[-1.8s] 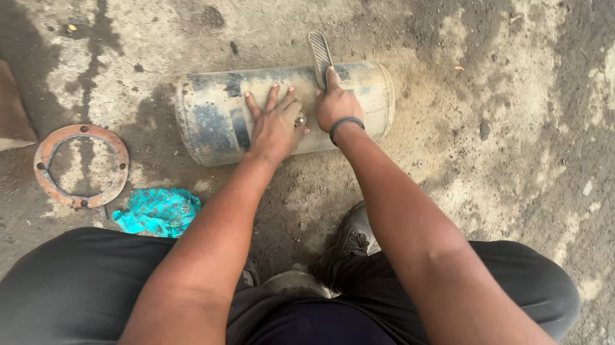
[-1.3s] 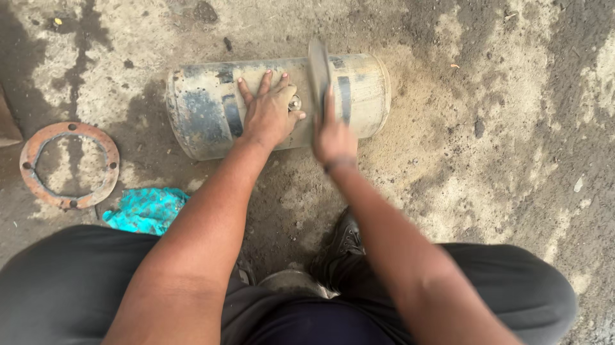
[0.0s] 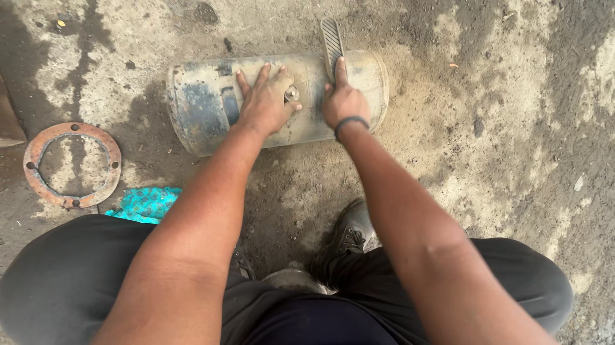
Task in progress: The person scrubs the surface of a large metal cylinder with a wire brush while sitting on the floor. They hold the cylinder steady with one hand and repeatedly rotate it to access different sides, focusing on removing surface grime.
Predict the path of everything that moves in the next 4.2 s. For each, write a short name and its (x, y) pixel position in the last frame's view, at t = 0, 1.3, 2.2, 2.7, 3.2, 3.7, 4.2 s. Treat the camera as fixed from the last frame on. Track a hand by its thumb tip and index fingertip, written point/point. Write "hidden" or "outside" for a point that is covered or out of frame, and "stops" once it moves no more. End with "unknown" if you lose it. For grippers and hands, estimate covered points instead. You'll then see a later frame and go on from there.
wire brush: (336, 65) (330, 67) (353, 92) (352, 86) (368, 83) (379, 79) (379, 82)
left hand: (303, 107)/(280, 68) (299, 117)/(292, 88) (299, 109)/(290, 83) (294, 120)/(286, 93) (298, 121)/(289, 91) (297, 126)/(292, 97) (299, 127)/(292, 96)
right hand: (327, 81)/(344, 53) (325, 76)/(344, 50) (354, 113)/(363, 86) (354, 92)/(361, 107) (365, 91)/(370, 97) (380, 88)/(381, 76) (372, 92)/(380, 75)

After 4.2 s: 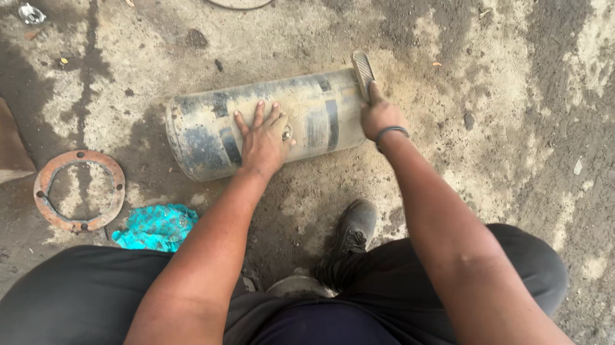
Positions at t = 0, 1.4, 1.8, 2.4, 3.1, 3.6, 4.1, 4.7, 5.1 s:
wire brush: (370, 92) (364, 98) (366, 99) (313, 115) (360, 101) (367, 96) (366, 96) (321, 106) (306, 112)
right hand: (363, 102)/(370, 84) (354, 114)/(363, 107) (362, 111)/(375, 86) (324, 134)/(330, 108) (354, 116)/(361, 108) (362, 113)/(375, 96) (357, 110)/(371, 96) (322, 141)/(333, 101) (292, 154)/(302, 116)

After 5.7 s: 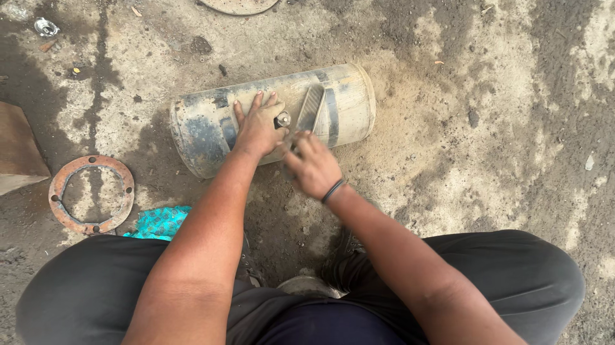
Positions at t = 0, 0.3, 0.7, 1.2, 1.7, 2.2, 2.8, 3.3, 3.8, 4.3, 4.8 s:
wire brush: (305, 123) (330, 98) (339, 92) (334, 90) (332, 90) (325, 93) (320, 90) (316, 89) (320, 97) (318, 100) (325, 110)
right hand: (286, 163)/(287, 152) (326, 123)/(322, 112) (333, 105)/(326, 89) (327, 106)/(325, 86) (332, 111)/(325, 90) (326, 120)/(313, 98) (318, 98)/(318, 78) (317, 107)/(311, 82) (319, 120)/(312, 94) (321, 133)/(315, 107) (331, 147)/(322, 123)

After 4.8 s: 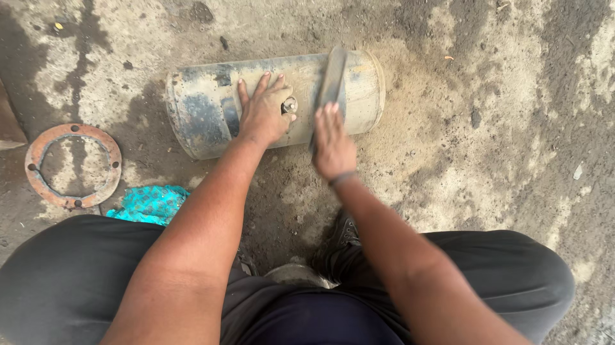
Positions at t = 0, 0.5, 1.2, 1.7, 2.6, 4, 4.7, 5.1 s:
wire brush: (328, 98) (340, 92) (353, 87) (327, 101) (348, 82) (320, 85) (370, 81) (343, 98)
left hand: (296, 120)/(289, 91) (294, 122)/(290, 92) (296, 119)/(291, 91) (296, 119)/(291, 89) (296, 118)/(290, 90) (293, 123)/(290, 95) (289, 126)/(286, 93) (284, 132)/(285, 91)
right hand: (330, 137)/(323, 111) (335, 123)/(337, 96) (339, 106)/(343, 83) (311, 151)/(316, 105) (341, 111)/(357, 76) (324, 92)/(333, 75) (358, 97)/(378, 71) (339, 114)/(353, 87)

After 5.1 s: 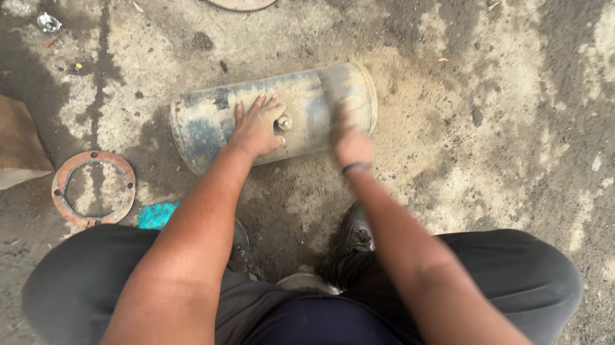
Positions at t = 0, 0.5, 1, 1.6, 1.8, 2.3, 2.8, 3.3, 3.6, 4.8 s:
wire brush: (340, 108) (338, 105) (335, 106) (367, 93) (339, 107) (339, 108) (340, 105) (337, 109) (371, 100) (351, 107)
right hand: (338, 124)/(349, 98) (334, 124)/(348, 99) (331, 127)/(343, 98) (354, 110)/(374, 87) (333, 124)/(340, 112) (331, 129)/(345, 102) (331, 127)/(348, 100) (329, 126)/(337, 107) (357, 117)/(377, 93) (340, 122)/(357, 95)

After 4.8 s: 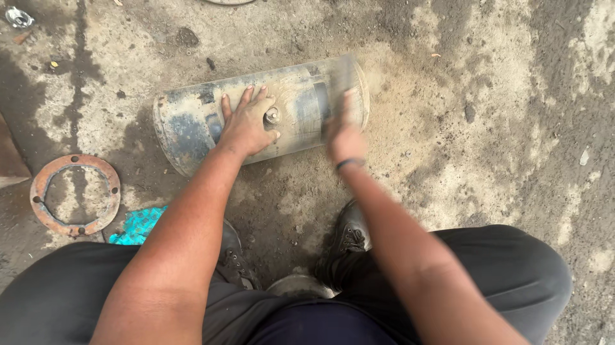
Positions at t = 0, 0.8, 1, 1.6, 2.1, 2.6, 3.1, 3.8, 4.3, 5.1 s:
wire brush: (344, 100) (351, 93) (337, 101) (314, 111) (307, 112) (309, 116) (308, 119) (331, 113) (326, 118) (317, 119)
left hand: (280, 136)/(273, 97) (277, 138)/(273, 99) (279, 138)/(272, 99) (279, 138)/(273, 100) (279, 139)/(272, 99) (278, 139)/(273, 98) (281, 130)/(273, 95) (277, 113)/(270, 93) (277, 110)/(270, 92) (276, 105)/(270, 87)
right hand: (334, 116)/(350, 87) (333, 113)/(353, 89) (327, 117)/(343, 93) (312, 134)/(319, 106) (313, 138)/(319, 107) (305, 133)/(311, 113) (306, 136)/(317, 110) (329, 133)/(339, 102) (325, 141)/(329, 113) (317, 131)/(317, 143)

